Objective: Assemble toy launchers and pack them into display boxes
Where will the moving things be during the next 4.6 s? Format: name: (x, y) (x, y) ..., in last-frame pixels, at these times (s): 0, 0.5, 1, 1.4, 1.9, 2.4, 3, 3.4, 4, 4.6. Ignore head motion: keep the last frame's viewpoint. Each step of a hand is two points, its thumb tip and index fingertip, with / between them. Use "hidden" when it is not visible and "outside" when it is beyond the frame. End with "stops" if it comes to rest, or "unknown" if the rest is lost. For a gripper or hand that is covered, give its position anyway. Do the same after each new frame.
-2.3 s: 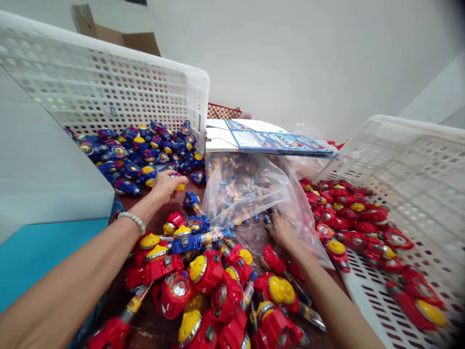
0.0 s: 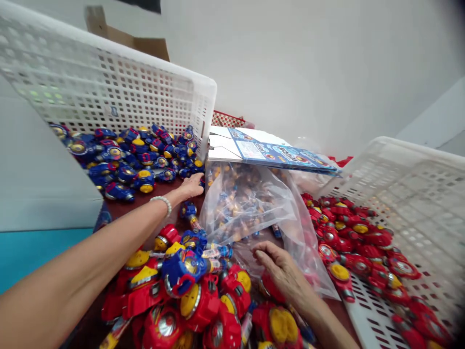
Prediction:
blue and yellow launcher head: (201, 180) (195, 176) (205, 214) (200, 249) (195, 235) (189, 217) (190, 203) (188, 214) stops
clear tube handle with blue cap: hidden hidden (250, 249) (240, 269) (235, 259) (222, 240) (216, 218) (210, 223) (210, 231) (210, 231)
blue and yellow launcher head: hidden hidden hidden hidden hidden hidden hidden hidden (122, 189) (142, 200)
left hand: (206, 183)/(204, 177) (204, 183)/(199, 177) (211, 196)/(210, 202) (211, 235)/(203, 233) (212, 242)/(202, 224) (199, 214)/(196, 207) (197, 194)/(193, 193) (184, 187)/(175, 177) (160, 182)/(140, 171) (181, 196)/(170, 189)

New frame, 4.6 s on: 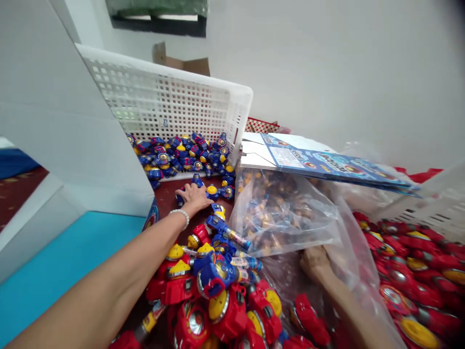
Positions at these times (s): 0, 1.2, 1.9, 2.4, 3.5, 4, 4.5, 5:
blue and yellow launcher head: (198, 186) (211, 193) (218, 220) (216, 208) (191, 224) stops
clear tube handle with blue cap: hidden (267, 255) (244, 257) (246, 244) (215, 241) stops
blue and yellow launcher head: hidden hidden (200, 183) (200, 183) (200, 183) (207, 180) (220, 188) (229, 275)
blue and yellow launcher head: (180, 199) (170, 200) stops
left hand: (212, 198)/(203, 191) (206, 169)/(212, 182) (238, 230)/(228, 225) (234, 215)/(227, 212) (218, 191)/(217, 189) (212, 172)/(214, 176) (227, 180)/(227, 176) (248, 267)/(249, 252)
right hand: (306, 258)/(296, 247) (260, 258)/(259, 242) (244, 267)/(241, 246) (251, 260)/(251, 248) (297, 255)/(293, 266) (271, 237)/(273, 237) (294, 250)/(293, 248) (298, 317)/(281, 280)

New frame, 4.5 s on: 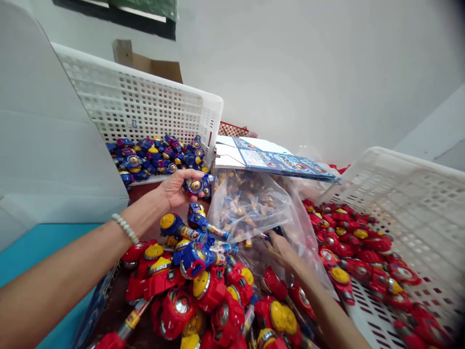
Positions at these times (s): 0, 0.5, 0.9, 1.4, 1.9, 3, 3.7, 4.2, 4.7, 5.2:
blue and yellow launcher head: (198, 185) (209, 248) (201, 253) (197, 230) (193, 214) (206, 200) stops
clear tube handle with blue cap: hidden (252, 251) (246, 256) (233, 238) (229, 225) (219, 219) stops
blue and yellow launcher head: (145, 203) (145, 203) (145, 203) (145, 203) (145, 203) hidden (205, 213) (204, 233) (202, 233) (206, 232)
clear tube handle with blue cap: hidden hidden hidden hidden hidden (253, 243) (241, 240) (236, 251) (228, 254) (228, 258)
left hand: (204, 178)/(203, 175) (223, 236)/(223, 230) (215, 245)/(217, 235) (212, 223)/(214, 217) (205, 206)/(208, 201) unknown
right hand: (261, 232)/(261, 231) (258, 266)/(248, 248) (248, 268)/(241, 260) (244, 249)/(241, 247) (247, 224)/(249, 244) (260, 239)/(256, 243) (248, 250)/(242, 243) (239, 267)/(231, 251) (228, 260)/(225, 269) (233, 263)/(228, 261)

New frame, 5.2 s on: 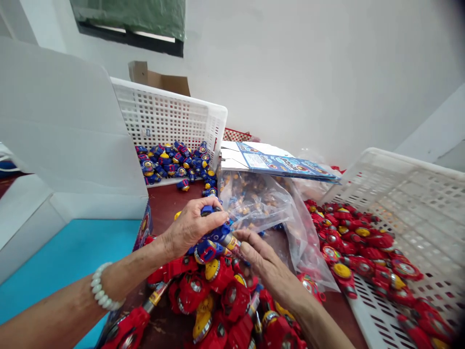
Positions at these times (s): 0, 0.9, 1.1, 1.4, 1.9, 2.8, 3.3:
blue and yellow launcher head: (216, 225) (207, 206) (207, 216) stops
clear tube handle with blue cap: (235, 246) (228, 215) (223, 229) (226, 232) stops
blue and yellow launcher head: (184, 185) (184, 181) (184, 179) (186, 182) (196, 173) (217, 224) (215, 213)
clear tube handle with blue cap: hidden hidden hidden hidden hidden (247, 241) (246, 231)
left hand: (230, 213)/(222, 217) (203, 161)/(201, 165) (195, 178)/(191, 177) (195, 186)/(192, 183) (200, 164)/(200, 171) (232, 220)/(228, 218) (227, 216)/(224, 214)
right hand: (240, 245)/(235, 246) (239, 210)/(240, 227) (235, 222)/(230, 221) (267, 230)/(265, 236) (260, 237)/(256, 229) (255, 249)/(247, 235) (250, 239)/(248, 234)

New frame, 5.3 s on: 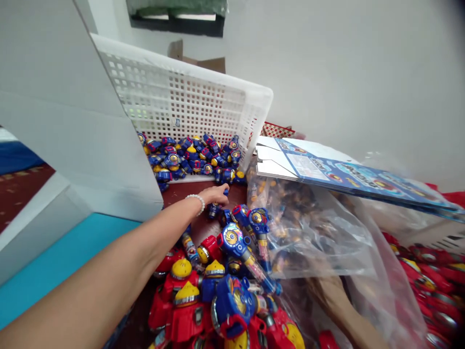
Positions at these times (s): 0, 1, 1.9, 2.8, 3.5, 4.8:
blue and yellow launcher head: (220, 197) (245, 222) (256, 250) (244, 252) (258, 271) (242, 211)
clear tube handle with blue cap: hidden (301, 267) (303, 292) (285, 290) (301, 331) (271, 235)
left hand: (227, 196)/(224, 192) (268, 197)/(256, 207) (298, 244)/(266, 239) (275, 236)/(257, 237) (291, 271)/(281, 276) (258, 180)/(250, 188)
right hand: (301, 263)/(295, 258) (317, 290)/(309, 267) (327, 334)/(307, 301) (300, 328)/(291, 290) (312, 324)/(289, 345) (297, 243)/(288, 267)

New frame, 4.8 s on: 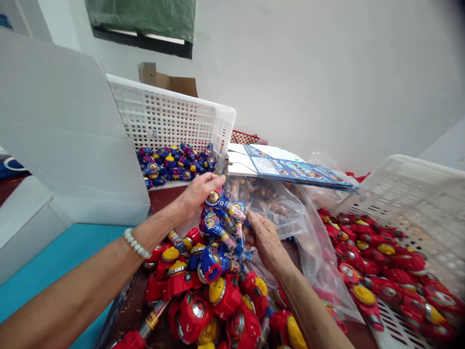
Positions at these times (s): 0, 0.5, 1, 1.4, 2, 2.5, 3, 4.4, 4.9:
blue and yellow launcher head: (216, 199) (218, 209) stops
clear tube handle with blue cap: (236, 212) (224, 217) hidden hidden hidden hidden hidden hidden hidden
blue and yellow launcher head: hidden (189, 195) (198, 184) (207, 173) (235, 229) (224, 235) (223, 244) (185, 239) (185, 239)
clear tube handle with blue cap: hidden hidden hidden (281, 261) (266, 258) (252, 264) (254, 272) (213, 238) (213, 238)
left hand: (223, 175)/(220, 183) (199, 192)/(195, 189) unknown
right hand: (250, 211)/(247, 230) (255, 222)/(252, 218) (265, 246)/(263, 242) (280, 251)/(280, 250) (258, 268)/(263, 252) (252, 284)/(246, 256) (249, 288)/(249, 276) (251, 249)/(244, 236) (266, 250)/(255, 241)

